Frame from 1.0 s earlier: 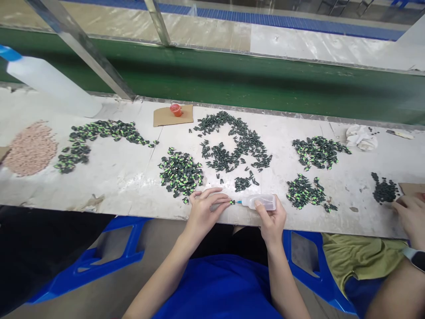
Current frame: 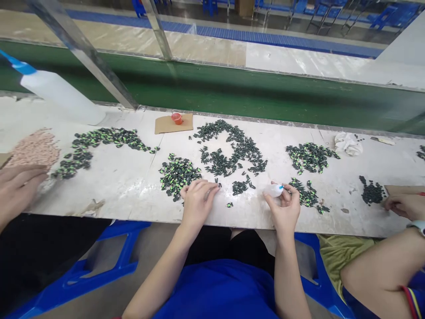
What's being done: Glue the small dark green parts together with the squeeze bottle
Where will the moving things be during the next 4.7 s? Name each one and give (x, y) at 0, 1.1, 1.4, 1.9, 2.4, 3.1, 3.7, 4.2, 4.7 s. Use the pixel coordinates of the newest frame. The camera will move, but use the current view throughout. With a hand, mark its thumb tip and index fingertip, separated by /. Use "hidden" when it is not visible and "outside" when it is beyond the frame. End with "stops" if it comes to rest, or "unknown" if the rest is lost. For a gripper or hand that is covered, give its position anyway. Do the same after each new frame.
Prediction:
small black and lime green part: (230, 205) (231, 204) (231, 206) (236, 207) (237, 200) (238, 217) (231, 211) (237, 209) hidden
tiny dark green piece: hidden (236, 204) (234, 205) (238, 207) (239, 198) (239, 214) (233, 209) (238, 208) hidden
left hand: (216, 188)/(219, 189) (228, 205)/(232, 205) (228, 206)/(233, 206) (230, 206)/(237, 208) (231, 196)/(238, 197) (230, 209)/(240, 217) (227, 208)/(235, 206) (232, 209)/(239, 206) (187, 189)/(189, 183)
right hand: (264, 192)/(283, 187) (239, 206)/(234, 203) (236, 207)/(233, 207) (240, 209)/(238, 210) (239, 200)/(241, 200) (238, 218)/(247, 205) (236, 209)/(238, 196) (241, 214)/(243, 206) (288, 190)/(284, 191)

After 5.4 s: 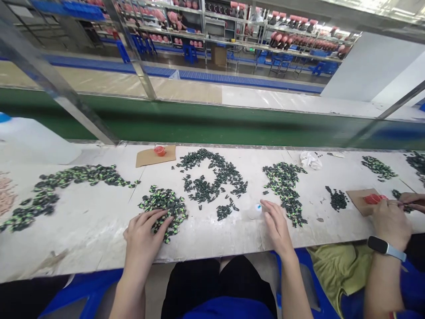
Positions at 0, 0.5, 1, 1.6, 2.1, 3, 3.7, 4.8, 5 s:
small clear squeeze bottle with blue tip: (252, 213) (254, 218) (253, 218) (253, 219) (237, 221) (235, 222) (236, 222) (252, 208) (256, 201)
small black and lime green part: hidden (190, 213) (207, 223) (213, 224) stops
left hand: (169, 216)/(167, 214) (187, 215)/(189, 217) (204, 223)/(210, 220) (209, 224)/(213, 225) (212, 229)/(212, 218) (212, 229)/(211, 218) (211, 228)/(212, 218) (211, 229)/(212, 218) (211, 229)/(211, 227)
right hand: (262, 213)/(258, 201) (245, 222)/(252, 219) (252, 218)/(252, 215) (253, 217)/(251, 213) (239, 218)/(237, 224) (236, 218)/(236, 229) (236, 218)/(235, 228) (252, 212)/(256, 214) (248, 206)/(265, 206)

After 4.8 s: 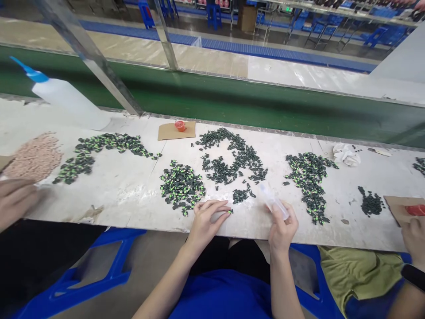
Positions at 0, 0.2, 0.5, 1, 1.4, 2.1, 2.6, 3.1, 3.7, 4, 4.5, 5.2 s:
small clear squeeze bottle with blue tip: (274, 200) (279, 193) (270, 195) stops
small black and lime green part: (231, 211) (230, 211) (231, 211) (226, 208) (229, 211) (234, 216) (237, 218) (238, 221) (238, 226) (235, 218) (238, 220) hidden
tiny dark green piece: hidden hidden hidden (241, 206) (241, 210) (236, 215) (238, 217) (239, 220) (239, 225) (236, 217) (239, 219) hidden
left hand: (227, 212)/(228, 203) (227, 213)/(227, 210) (227, 212)/(230, 211) (222, 209)/(224, 208) (223, 211)/(229, 208) (228, 214)/(235, 214) (229, 215)/(237, 218) (230, 217)/(238, 219) (230, 219)/(241, 222) (229, 215)/(238, 217) (230, 215)/(239, 217) (203, 189)/(203, 184)
right hand: (273, 204)/(275, 207) (269, 197)/(287, 200) (266, 204)/(280, 203) (244, 201)/(239, 203) (248, 206)/(244, 204) (237, 217)/(237, 216) (240, 222)/(236, 221) (240, 225)/(239, 220) (239, 224)/(245, 211) (238, 220)/(243, 207) (238, 221)/(242, 209) (294, 207)/(301, 200)

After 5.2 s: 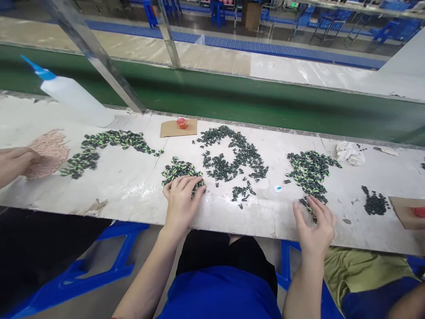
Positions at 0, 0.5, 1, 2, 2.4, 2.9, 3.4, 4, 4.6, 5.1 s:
small clear squeeze bottle with blue tip: (270, 192) (273, 197) (281, 206) (252, 211) (250, 210) (250, 210) (252, 211) (252, 211) (278, 195) (274, 194)
small black and lime green part: hidden (204, 188) (217, 197) (227, 209) (228, 209) (227, 209) (227, 209) (227, 210) (227, 207) (228, 206)
left hand: (203, 185)/(203, 181) (207, 189)/(207, 189) (217, 197)/(220, 195) (222, 208)/(226, 207) stops
right hand: (294, 205)/(301, 199) (264, 197)/(274, 193) (277, 206)/(279, 201) (251, 208)/(250, 211) (250, 207)/(249, 211) (250, 208)/(248, 212) (251, 207)/(250, 213) (250, 207)/(249, 213) (270, 198)/(286, 197) (257, 213)/(246, 206)

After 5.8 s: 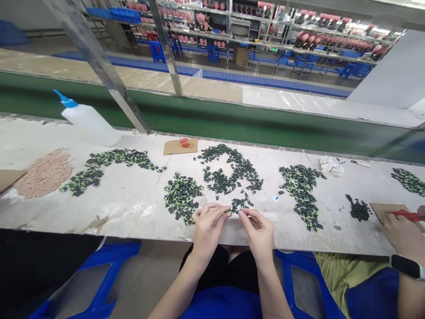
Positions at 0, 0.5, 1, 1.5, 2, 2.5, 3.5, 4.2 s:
small clear squeeze bottle with blue tip: (268, 203) (268, 203) (268, 203) (268, 203) (268, 203) (270, 204) (253, 215) (252, 214)
small black and lime green part: (230, 212) (235, 214) (241, 217) (242, 219) (278, 215) hidden hidden hidden
small black and lime green part: hidden hidden hidden hidden hidden (213, 212) (230, 216) (230, 215)
tiny dark green piece: (238, 210) (237, 212) (242, 215) (242, 218) (279, 215) hidden hidden hidden
left hand: (226, 211)/(231, 210) (229, 213)/(236, 213) (237, 218)/(245, 216) (239, 222)/(243, 216) (221, 207)/(222, 201) (210, 212)/(215, 214) (225, 217)/(228, 210) (226, 217)/(228, 212)
right hand: (240, 213)/(238, 211) (238, 215)/(236, 214) (244, 220)/(244, 218) (246, 223)/(249, 221) (281, 219)/(280, 217) (265, 208)/(273, 203) (251, 212)/(250, 217) (250, 212)/(248, 217)

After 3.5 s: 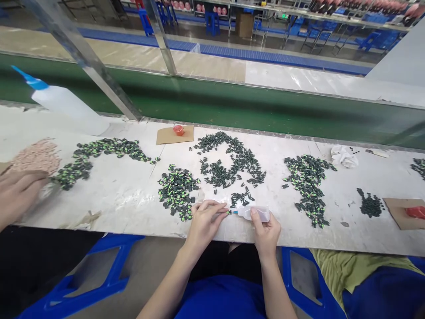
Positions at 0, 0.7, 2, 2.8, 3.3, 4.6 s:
small clear squeeze bottle with blue tip: (254, 214) (253, 212) (276, 210) (278, 196) stops
left hand: (224, 213)/(228, 205) (225, 213)/(228, 207) (223, 210)/(227, 206) (219, 200)/(227, 201) (227, 212)/(231, 206) (231, 220)/(235, 216)
right hand: (252, 209)/(250, 213) (251, 209)/(249, 213) (274, 211)/(277, 210) (272, 201)/(289, 195) (240, 215)/(237, 215) (239, 221)/(237, 225)

